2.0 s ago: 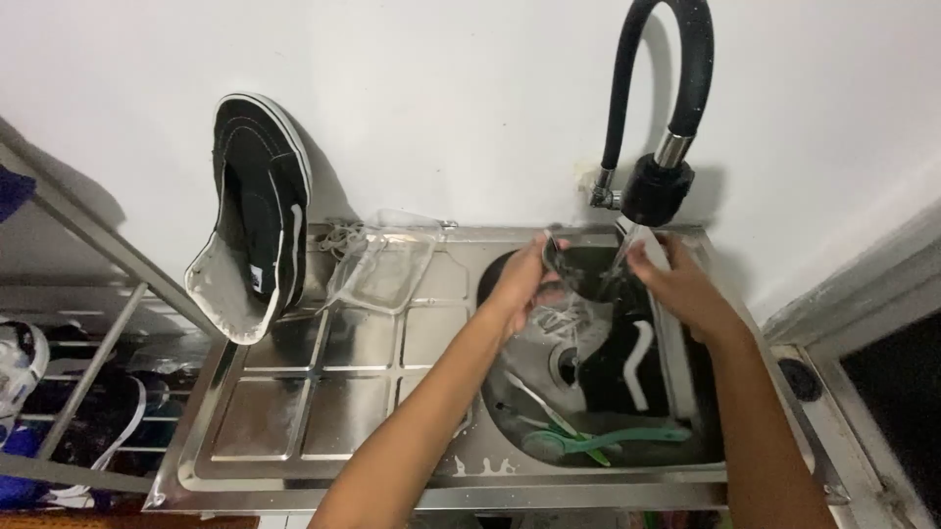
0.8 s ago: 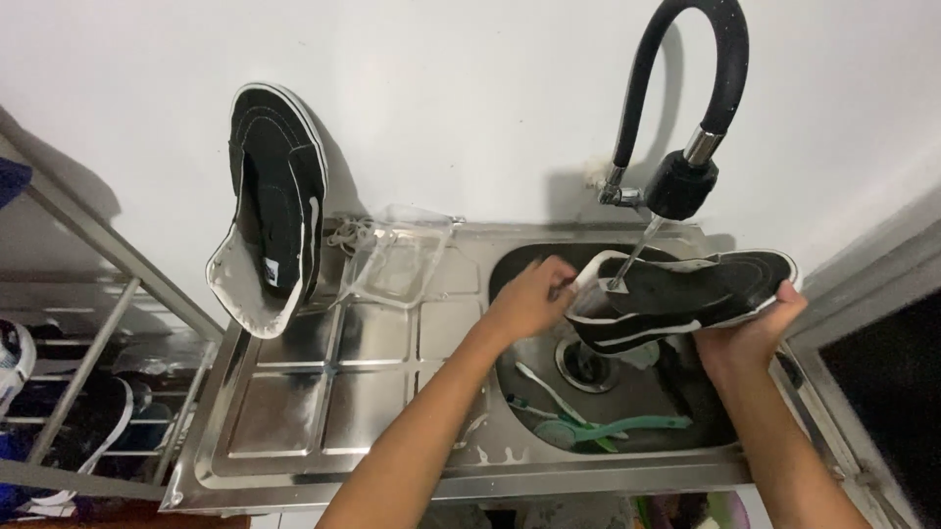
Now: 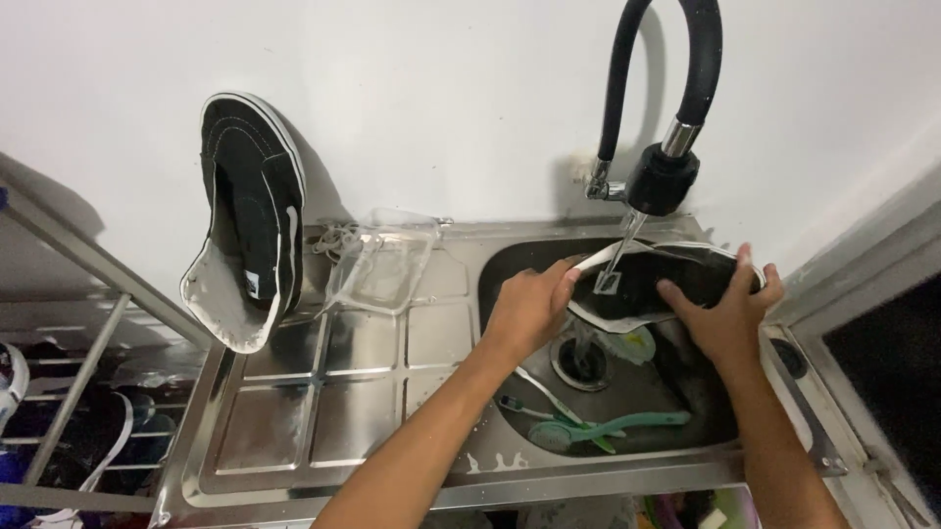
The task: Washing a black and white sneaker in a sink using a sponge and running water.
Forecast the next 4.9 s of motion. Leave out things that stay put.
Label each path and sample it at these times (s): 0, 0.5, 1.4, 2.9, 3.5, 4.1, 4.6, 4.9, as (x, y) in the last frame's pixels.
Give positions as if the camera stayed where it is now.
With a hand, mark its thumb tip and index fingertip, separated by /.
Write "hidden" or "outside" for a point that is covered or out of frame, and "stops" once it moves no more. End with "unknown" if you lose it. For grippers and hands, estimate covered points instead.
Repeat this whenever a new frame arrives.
black and white high-top sneaker: (659, 285) (668, 283) (672, 291) (620, 345) (605, 325) (587, 322) (591, 315) (599, 297)
left hand: (574, 275)/(579, 265) (574, 280)/(573, 295) (559, 296)/(584, 278) (626, 278)/(599, 307) (599, 287)/(595, 298) (598, 302)/(592, 325) (583, 288)/(587, 309) (538, 279)/(516, 285)
right hand: (666, 286)/(745, 251) (705, 290)/(748, 242) (743, 292)/(749, 280) (677, 263)/(659, 275) (642, 211)/(642, 194) (582, 312)/(593, 231) (609, 263)/(576, 252) (625, 251)/(608, 231)

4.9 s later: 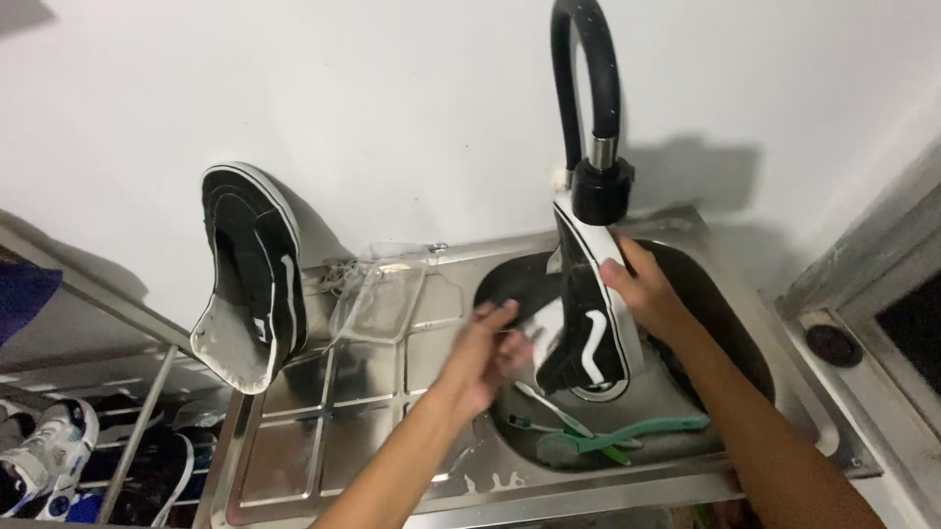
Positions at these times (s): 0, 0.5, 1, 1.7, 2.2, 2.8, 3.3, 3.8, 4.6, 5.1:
black and white high-top sneaker: (585, 309) (574, 324) (543, 341) (533, 361) (536, 371) (537, 356) (539, 378) (523, 388) (528, 389) (541, 364)
mint green handheld scrub brush: hidden hidden hidden hidden (536, 276) (387, 299) (480, 249) (543, 368) (558, 294) (552, 453)
left hand: (516, 298)/(503, 305) (467, 299)/(496, 324) (478, 270)/(555, 291) (514, 331)/(551, 349) (497, 310)/(566, 341) (487, 310)/(562, 341) (464, 307)/(517, 339) (448, 312)/(495, 342) (442, 311)/(495, 338) (459, 310)/(507, 331)
right hand: (602, 260)/(589, 240) (613, 213)/(621, 224) (575, 235)/(545, 250) (600, 362)/(591, 352) (537, 267)/(533, 254) (380, 308)/(378, 300) (457, 257)/(460, 251) (529, 389)/(535, 358) (540, 310)/(547, 288) (521, 496)/(516, 442)

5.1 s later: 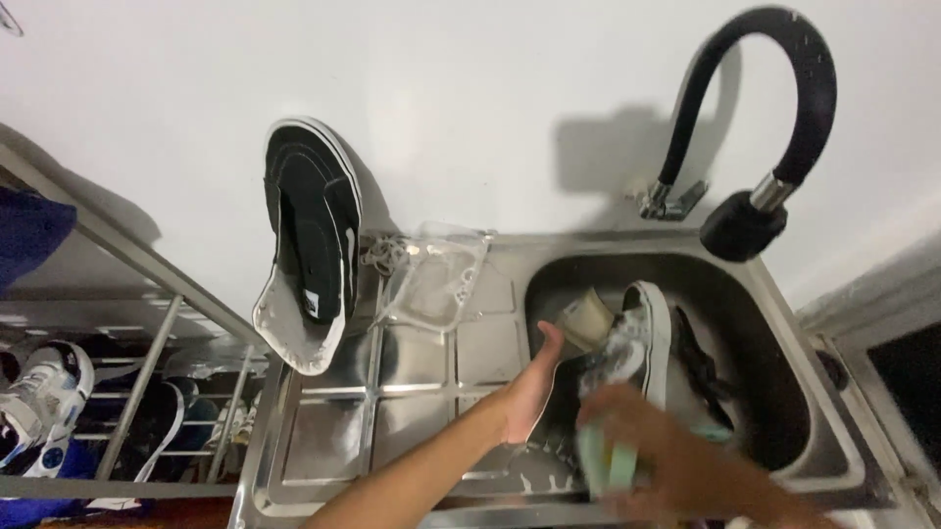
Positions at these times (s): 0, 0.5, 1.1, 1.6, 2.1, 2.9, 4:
black and white high-top sneaker: (606, 375) (602, 405) (597, 406) (610, 377) (595, 416) (608, 384) (602, 376)
mint green handheld scrub brush: (606, 460) (639, 336) (602, 370) (548, 460) (591, 354) (542, 472) (600, 458)
left hand: (539, 315)/(560, 333) (539, 317)/(570, 337) (530, 314)/(555, 345) (529, 312)/(546, 390) (560, 322)/(598, 354) (554, 322)/(596, 380) (562, 330)/(602, 404)
right hand: (593, 506)/(587, 452) (625, 352)/(630, 321) (598, 401)/(601, 325) (530, 492)/(537, 448) (574, 373)/(579, 336) (527, 511)/(532, 470) (581, 494)/(603, 460)

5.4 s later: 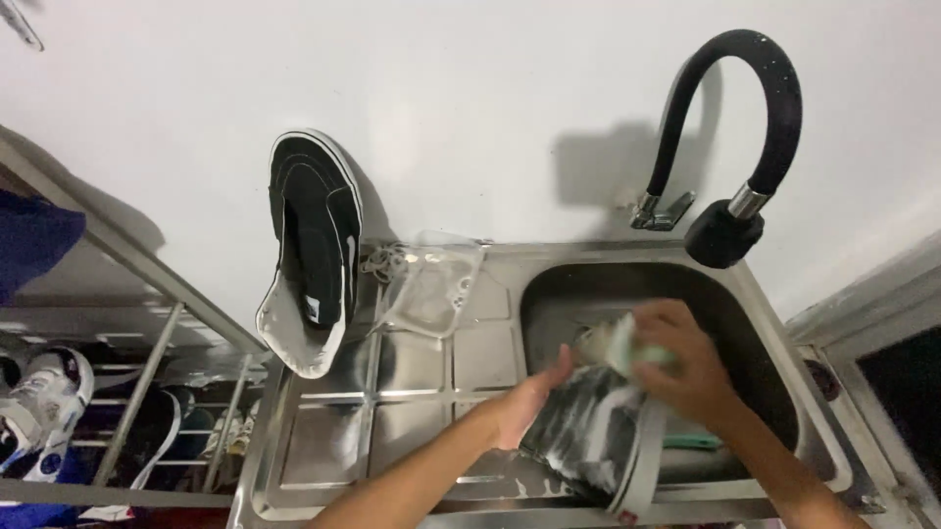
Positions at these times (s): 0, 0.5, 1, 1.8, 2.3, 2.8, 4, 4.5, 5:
black and white high-top sneaker: (600, 426) (605, 427) (610, 427) (609, 440) (602, 449) (604, 444) (611, 446) (610, 394) (605, 424)
mint green handheld scrub brush: (632, 348) (687, 379) (680, 473) (692, 387) (671, 422) (665, 373) (590, 396) (590, 452) (654, 316)
left hand: (564, 346)/(620, 397) (571, 354)/(608, 404) (568, 356)/(620, 405) (580, 370)/(607, 428) (570, 350)/(627, 412) (555, 338)/(620, 396) (544, 337)/(628, 372) (546, 343)/(620, 390) (502, 430)/(560, 415)
right hand: (638, 366)/(629, 347) (660, 390)/(679, 373) (647, 487)/(658, 452) (664, 394)/(679, 374) (641, 430)/(675, 418) (641, 375)/(657, 374) (561, 454)/(576, 421) (572, 458)/(596, 413) (635, 325)/(653, 318)

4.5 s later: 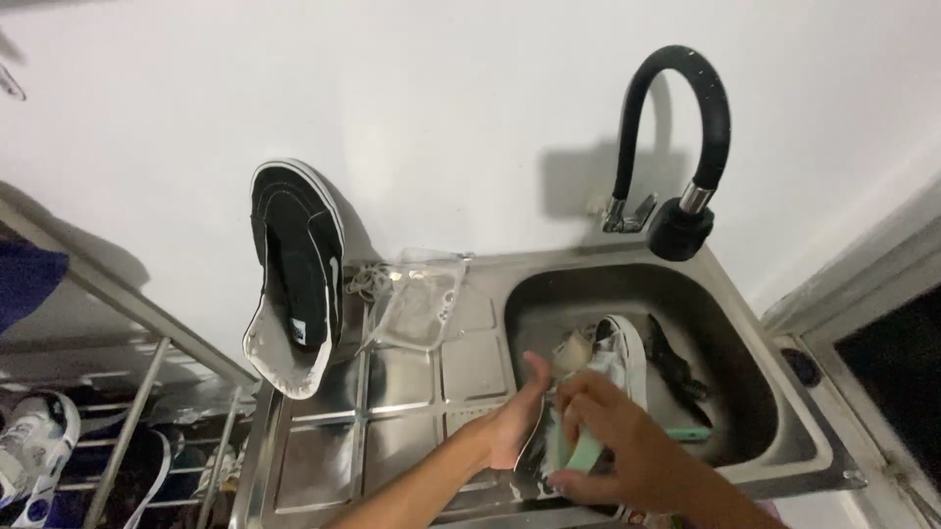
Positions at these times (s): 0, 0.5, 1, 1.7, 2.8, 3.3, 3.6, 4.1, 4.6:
black and white high-top sneaker: (593, 389) (596, 423) (597, 427) (634, 390) (598, 354) (592, 350) (593, 350) (594, 347) (592, 360)
mint green handheld scrub brush: (576, 447) (628, 311) (655, 356) (725, 339) (636, 384) (671, 320) (649, 344) (614, 405) (650, 320)
left hand: (527, 344)/(603, 386) (495, 438)/(552, 418) (552, 372)/(559, 390) (586, 361)/(640, 352) (542, 351)/(621, 346) (524, 344)/(605, 335) stops
right hand: (560, 454)/(579, 408) (612, 321)/(628, 313) (638, 359)/(658, 356) (679, 360)/(743, 325) (622, 397)/(647, 372) (630, 372)/(664, 340) (619, 380)/(648, 358) (609, 408)/(627, 388) (610, 350)/(638, 332)

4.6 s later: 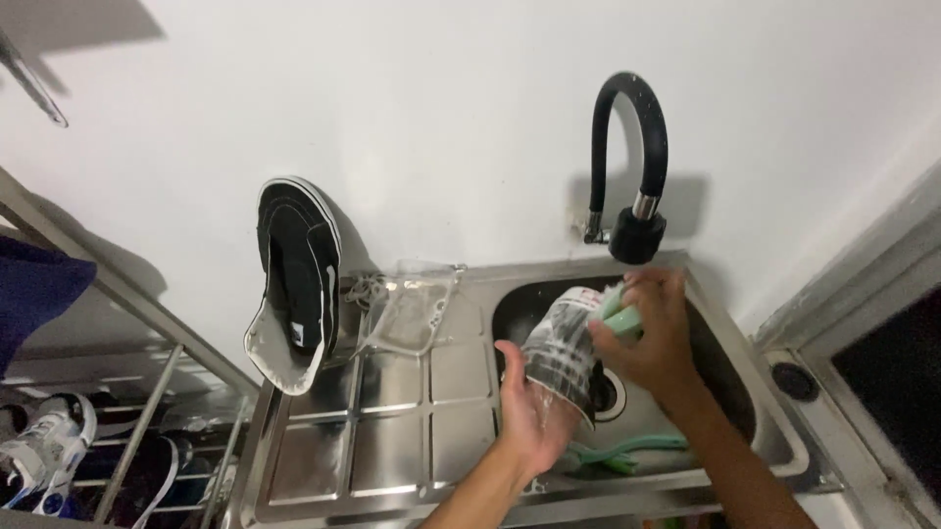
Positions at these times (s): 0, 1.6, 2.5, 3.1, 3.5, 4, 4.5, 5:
black and white high-top sneaker: (563, 350) (557, 341) (560, 354) (573, 328) (556, 362) (550, 399) (552, 411) (548, 398)
mint green handheld scrub brush: (616, 312) (605, 340) (614, 363) (672, 317) (620, 374) (670, 357) (633, 335) (572, 412)
left hand: (497, 333)/(578, 322) (488, 330)/(571, 324) (499, 332)/(563, 319) (467, 280)/(554, 277) (474, 288)/(492, 301) (506, 309)/(558, 330) (527, 328)/(544, 344) (521, 326)/(548, 348)
right hand: (580, 340)/(605, 322) (582, 361)/(603, 346) (597, 363)/(615, 349) (682, 314)/(687, 324) (616, 359)/(609, 353) (656, 364)/(684, 352) (603, 370)/(636, 331) (569, 421)/(591, 383)

